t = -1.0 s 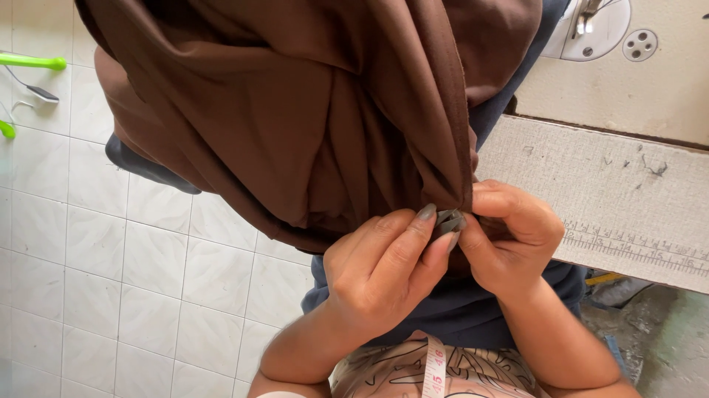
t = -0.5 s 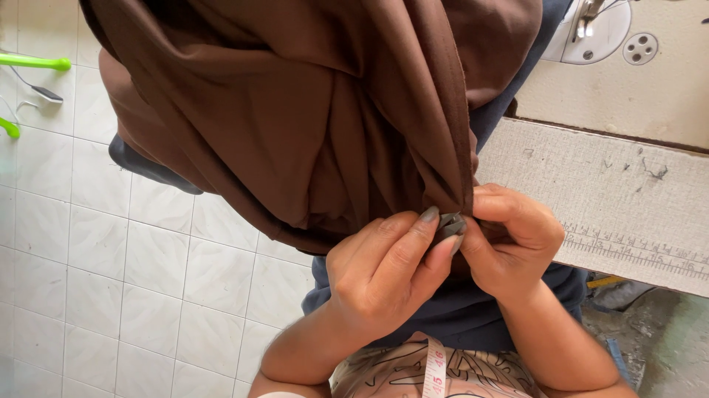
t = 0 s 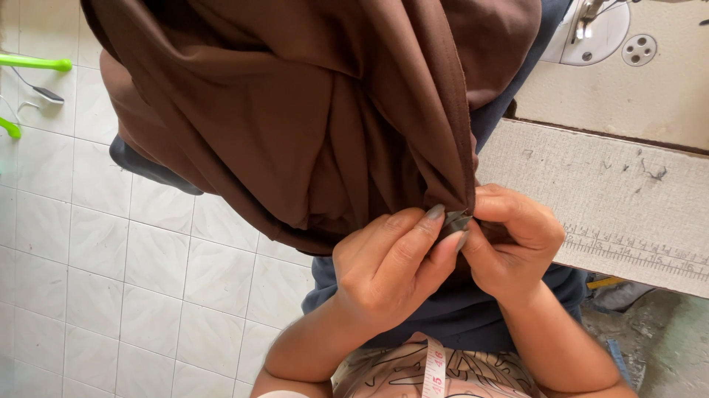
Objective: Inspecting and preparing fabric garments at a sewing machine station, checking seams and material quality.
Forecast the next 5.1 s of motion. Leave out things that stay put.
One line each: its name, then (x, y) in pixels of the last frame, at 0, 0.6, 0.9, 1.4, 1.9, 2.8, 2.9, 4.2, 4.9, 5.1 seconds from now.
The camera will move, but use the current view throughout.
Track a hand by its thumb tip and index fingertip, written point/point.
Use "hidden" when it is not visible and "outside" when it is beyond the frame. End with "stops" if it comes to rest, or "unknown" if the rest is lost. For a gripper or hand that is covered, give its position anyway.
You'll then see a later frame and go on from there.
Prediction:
black thread snips: (452, 224) (417, 219) (411, 221) (409, 217) (435, 228) (440, 216) (441, 214) (419, 228) stops
left hand: (456, 236)/(438, 215) (448, 228)/(427, 195) (436, 203)/(428, 200) (420, 194)/(417, 187) (434, 234)/(424, 209) (436, 228)/(430, 203) (438, 224)/(431, 203) (414, 204)/(424, 201) (427, 231)/(420, 205) (429, 227)/(416, 205)
right hand: (460, 213)/(456, 211) (457, 213)/(455, 210) (454, 211)/(447, 208) (451, 205)/(446, 203) (451, 208)/(447, 205) (454, 207)/(449, 211) (453, 208)/(449, 213) (451, 199)/(452, 188) (454, 200)/(452, 191) (449, 202)/(448, 197)

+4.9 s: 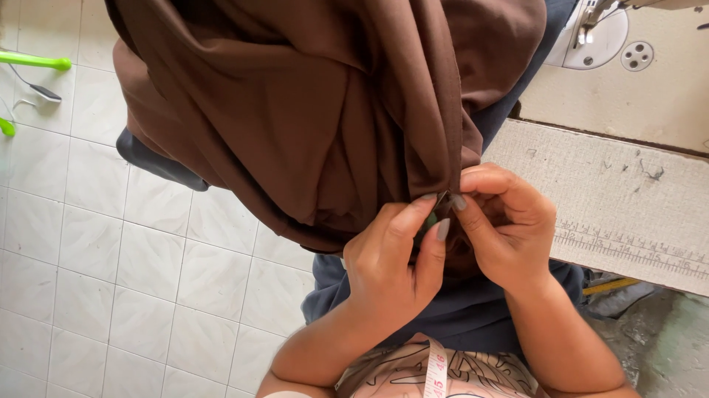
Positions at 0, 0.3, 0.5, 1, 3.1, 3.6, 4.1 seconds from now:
brown fabric garment: (332, 114) (332, 114) (333, 114) (333, 115) (597, 150) (486, 267) (518, 313)
black thread snips: (430, 220) (429, 217) (432, 213) (405, 202) hidden hidden hidden
left hand: (436, 224)/(428, 198) (438, 220)/(425, 198) (443, 216)/(429, 200) (411, 205)/(406, 183) unknown
right hand: (459, 196)/(458, 188) (454, 198)/(454, 193) (446, 200)/(447, 198) (462, 189)/(463, 180) (460, 212)/(448, 194) (642, 392)/(650, 378) (624, 292)/(645, 323)

